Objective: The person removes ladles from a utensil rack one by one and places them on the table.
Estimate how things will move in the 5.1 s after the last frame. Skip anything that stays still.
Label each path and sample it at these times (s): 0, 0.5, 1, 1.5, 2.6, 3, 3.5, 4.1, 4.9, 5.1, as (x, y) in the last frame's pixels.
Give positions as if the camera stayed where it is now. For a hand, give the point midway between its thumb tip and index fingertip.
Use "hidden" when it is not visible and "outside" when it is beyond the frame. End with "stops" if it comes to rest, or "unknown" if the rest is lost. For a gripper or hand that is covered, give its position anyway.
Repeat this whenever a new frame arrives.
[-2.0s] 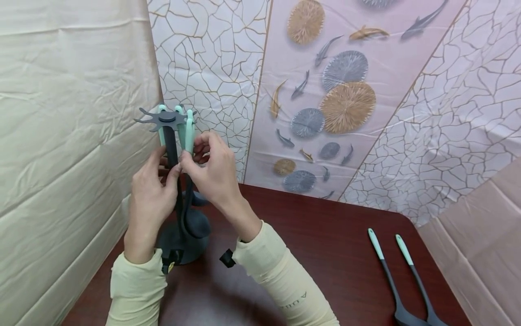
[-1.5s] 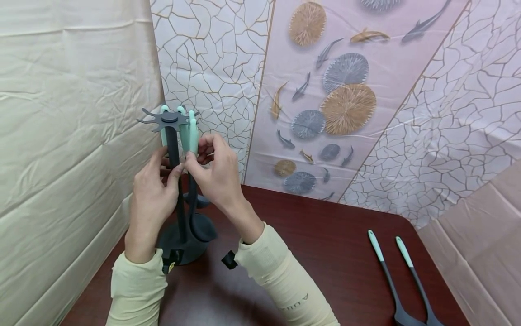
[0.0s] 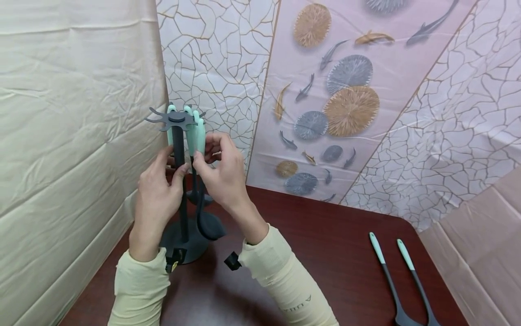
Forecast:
gray ladle with mint handle: (201, 187) (200, 188) (199, 188) (205, 182) (204, 183) (202, 189) (205, 196) (216, 195) (234, 192) (236, 192)
right hand: (206, 147) (207, 146) (208, 146) (211, 147) (205, 151) (204, 157) (205, 163) (214, 162) (233, 156) (237, 155)

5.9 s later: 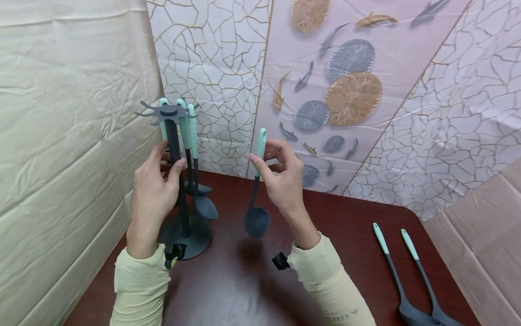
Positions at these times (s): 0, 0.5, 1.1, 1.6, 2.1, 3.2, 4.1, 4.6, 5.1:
gray ladle with mint handle: (256, 185) (270, 187) (287, 196) (301, 201) (316, 204) (341, 211) (356, 222) (362, 231) (364, 241)
right hand: (260, 150) (278, 152) (297, 159) (312, 165) (328, 167) (354, 174) (368, 183) (373, 189) (372, 197)

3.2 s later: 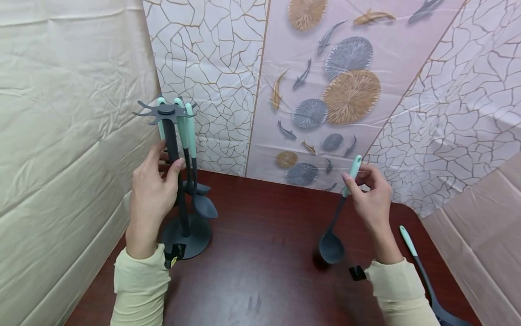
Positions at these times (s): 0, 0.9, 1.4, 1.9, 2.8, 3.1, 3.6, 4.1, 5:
gray ladle with mint handle: (339, 209) (355, 220) (361, 229) (364, 238) (366, 253) (367, 256) (368, 261) (370, 265) (368, 267)
right hand: (353, 172) (367, 181) (371, 187) (371, 195) (366, 207) (365, 211) (363, 217) (362, 223) (361, 230)

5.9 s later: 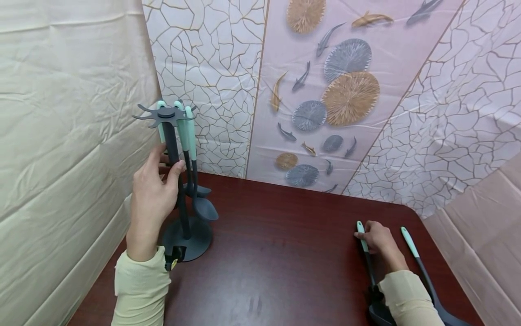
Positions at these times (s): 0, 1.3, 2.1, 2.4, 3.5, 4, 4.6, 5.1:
right hand: (364, 233) (366, 236) (366, 223) (355, 215) (354, 209) unknown

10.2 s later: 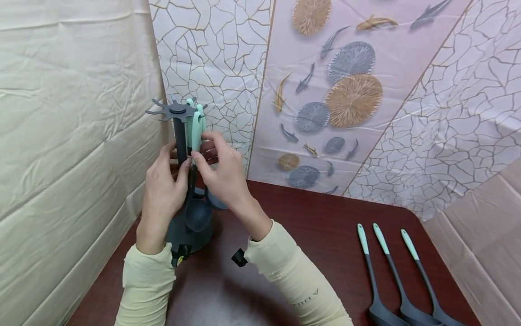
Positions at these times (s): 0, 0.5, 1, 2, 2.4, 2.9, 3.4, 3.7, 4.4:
gray serving ladle with mint handle: (195, 172) (198, 174) (204, 176) (211, 175) (214, 175) (215, 175) (218, 174) (218, 174) (223, 168)
right hand: (202, 145) (204, 148) (207, 152) (212, 150) (214, 148) (216, 148) (217, 148) (217, 147) (225, 139)

